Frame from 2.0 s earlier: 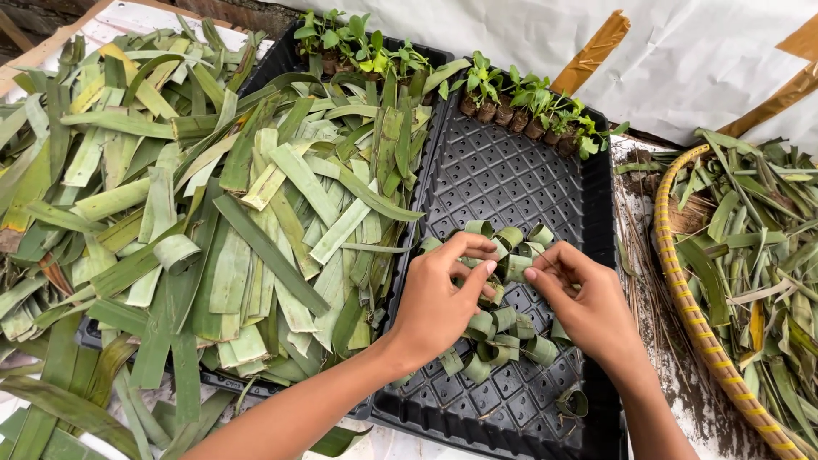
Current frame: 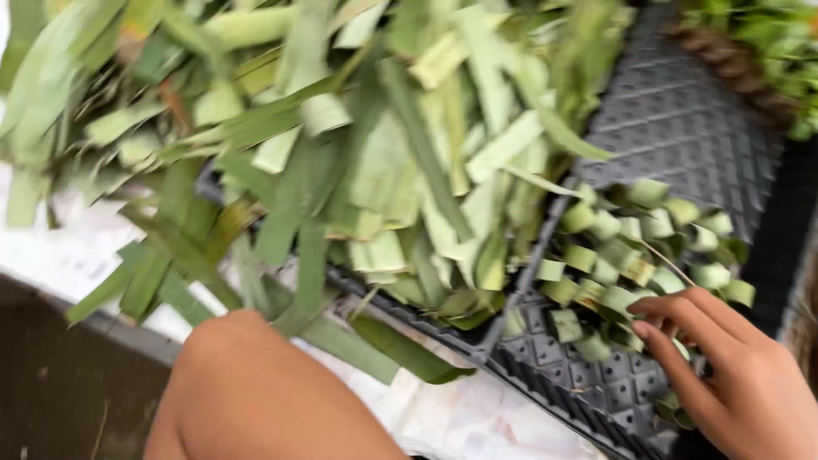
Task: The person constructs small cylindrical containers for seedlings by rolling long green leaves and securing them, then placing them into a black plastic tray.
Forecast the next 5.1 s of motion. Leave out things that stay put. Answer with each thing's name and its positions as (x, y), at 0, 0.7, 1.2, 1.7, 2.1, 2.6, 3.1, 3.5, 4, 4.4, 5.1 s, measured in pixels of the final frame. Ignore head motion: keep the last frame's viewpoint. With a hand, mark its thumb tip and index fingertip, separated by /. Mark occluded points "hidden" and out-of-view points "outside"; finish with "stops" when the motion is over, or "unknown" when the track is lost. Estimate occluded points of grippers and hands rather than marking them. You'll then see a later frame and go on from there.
green leaf strip: hidden hidden hidden (556, 17) (562, 49) (572, 49) (630, 90) (723, 277) (771, 304) (732, 305) (720, 283)
dark green leaf strip: hidden hidden hidden hidden outside outside (528, 65) stops
wide pale green leaf strip: (486, 70) (486, 70) (486, 70) (486, 70) (436, 116) (420, 147) (408, 173) stops
right hand: (633, 331)/(624, 318) (505, 134)/(492, 94) (513, 109)/(511, 111) (540, 73)/(528, 67) (599, 28)/(592, 30) (570, 63)/(583, 64) (662, 81)/(686, 76) (774, 249)/(769, 248) (793, 322)/(810, 286) (768, 304)/(770, 299) (728, 314)/(722, 292)

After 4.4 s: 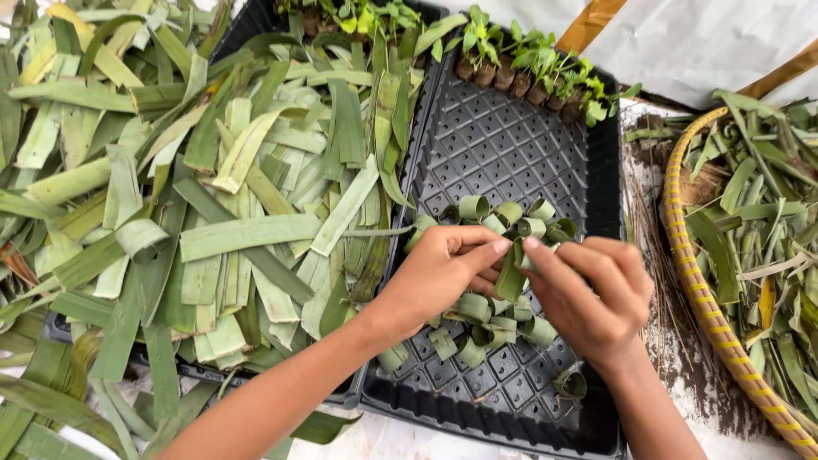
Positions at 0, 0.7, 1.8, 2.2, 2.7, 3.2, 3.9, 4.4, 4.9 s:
green leaf strip: (515, 259) (505, 246) (537, 239) (522, 245) (500, 237) (491, 234) (501, 241) (517, 253) (509, 251)
thin wooden pin stick: hidden hidden hidden hidden hidden (512, 247) (512, 262) (516, 264) (520, 266)
left hand: (502, 246)/(521, 253) (505, 242)/(503, 241) (527, 276)/(528, 248) (511, 257)/(516, 254) (493, 242)/(497, 240) (485, 237)/(487, 237) (499, 259)/(495, 252) (507, 271)/(509, 269) (497, 250)/(506, 245)
right hand: (533, 250)/(528, 246) (509, 268)/(498, 252) (541, 256)/(546, 259) (537, 249)/(534, 268) (512, 258)/(514, 259) (526, 257)/(516, 254) (522, 274)/(517, 270) (523, 278)/(519, 280) (525, 271)/(520, 278)

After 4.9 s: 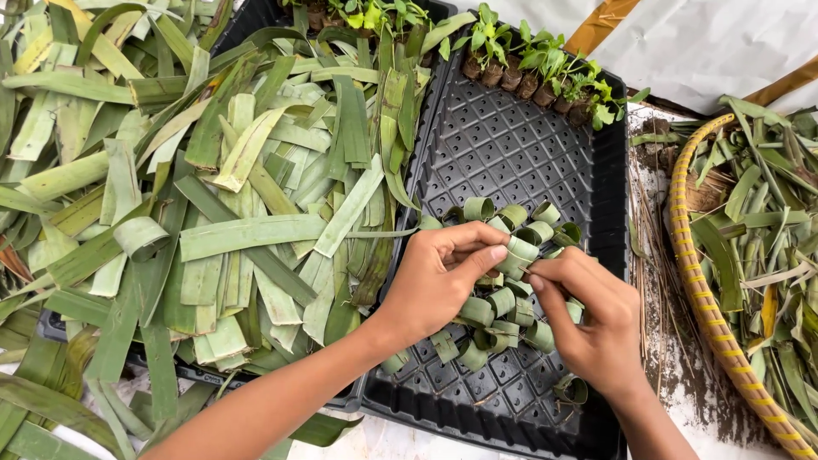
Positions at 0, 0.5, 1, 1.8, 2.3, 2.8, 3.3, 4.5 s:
green leaf strip: (519, 256) (512, 261) (520, 252) (519, 261) (529, 267) (532, 256) (515, 236) (479, 239)
thin wooden pin stick: (529, 271) hidden hidden hidden (550, 266) (559, 267) hidden hidden
left hand: (506, 254)/(516, 250) (502, 259)/(509, 256) (510, 264)/(516, 249) (521, 276)/(524, 270) (524, 282)/(528, 274) (520, 273)/(523, 261) (511, 258)/(517, 241) (471, 232)/(486, 226)
right hand: (535, 277)/(530, 283) (534, 280)/(526, 283) (538, 268)/(532, 273) (517, 275)/(543, 278) (562, 262)/(558, 276) (567, 273)/(560, 283) (544, 274)/(534, 293) (545, 246)/(539, 249)

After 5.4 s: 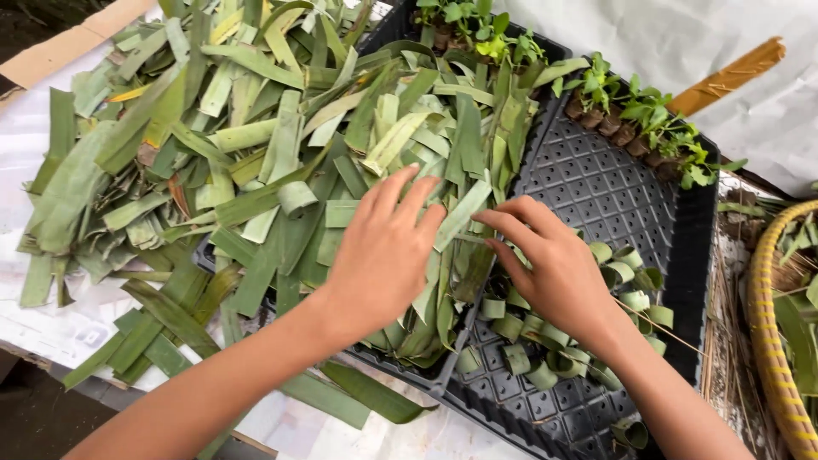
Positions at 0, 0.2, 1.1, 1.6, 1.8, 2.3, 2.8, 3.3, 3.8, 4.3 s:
dark green leaf strip: (469, 135) (469, 135) (464, 162) (571, 239) (589, 265) (635, 291) (651, 301) (622, 287) (624, 293) (651, 299)
left hand: (409, 245)/(438, 214) (382, 234)/(402, 217) (383, 198)/(415, 179) (535, 252)/(535, 254) (574, 278)/(570, 279) (643, 310)/(662, 291) (663, 314)/(666, 308) (636, 285)/(646, 270) (641, 296)/(639, 288) (672, 319)/(665, 301)
right hand: (491, 241)/(479, 216) (468, 216)/(453, 200) (469, 148)/(462, 149) (650, 213)/(627, 199) (675, 253)/(672, 245) (681, 309)/(670, 320) (698, 315)/(719, 292) (622, 319)/(648, 300) (653, 313)/(667, 311) (679, 309)/(671, 318)

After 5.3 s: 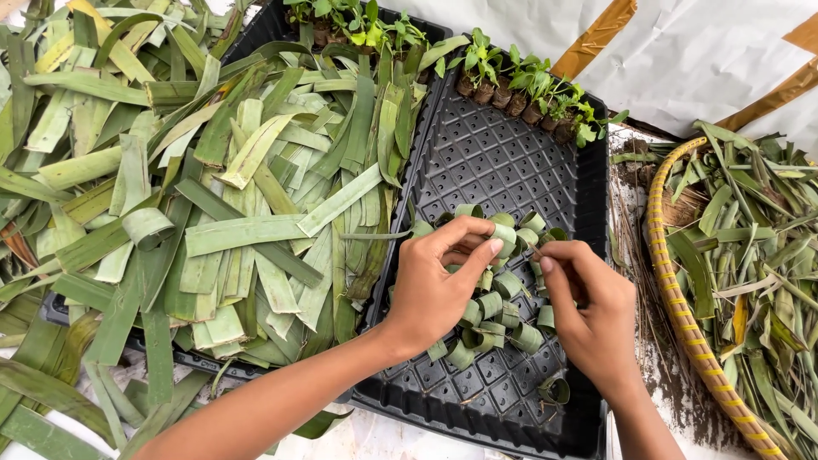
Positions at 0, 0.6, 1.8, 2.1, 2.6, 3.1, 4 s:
dark green leaf strip: (502, 240) (511, 248) (500, 262) (502, 267) (507, 258) (508, 253) (517, 260)
thin wooden pin stick: (529, 248) (515, 268) (511, 269) (513, 268) (518, 265) (522, 262) (543, 273)
left hand: (500, 247)/(503, 237) (507, 264)/(505, 251) (491, 256)/(501, 254) (496, 260)/(502, 262) (506, 270)/(508, 259) (510, 265)/(510, 270) (512, 271)/(514, 265)
right hand: (543, 263)/(535, 265) (526, 279)/(519, 276) (517, 279)/(514, 285) (518, 278)/(517, 291) (519, 275)/(517, 282) (520, 273)/(527, 294) (558, 272)/(550, 282)

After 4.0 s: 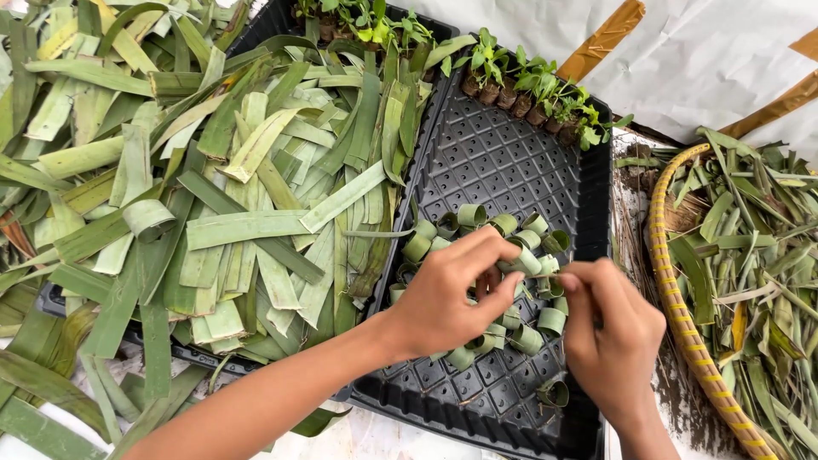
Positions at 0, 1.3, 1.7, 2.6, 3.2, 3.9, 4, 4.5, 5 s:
dark green leaf strip: (524, 262) (497, 239) hidden hidden hidden hidden hidden hidden hidden
green leaf strip: hidden hidden hidden (339, 99) (339, 99) (378, 165) (368, 179) (443, 275) (522, 303)
thin wooden pin stick: (550, 276) hidden hidden (494, 270) hidden hidden hidden hidden hidden
left hand: (518, 273)/(521, 267) (501, 267)/(512, 257) (475, 261)/(490, 252) (352, 216)/(340, 184) (350, 222)/(342, 186) (362, 184)/(373, 207) (375, 192)/(384, 210) (457, 272)/(458, 281) (520, 304)/(533, 302)
right hand: (564, 275)/(556, 286) (517, 271)/(506, 266) (522, 288)/(517, 279) (357, 157)/(345, 140) (354, 171)/(353, 161) (375, 242)/(366, 238) (371, 269)/(364, 258) (497, 247)/(500, 243) (542, 316)/(538, 312)

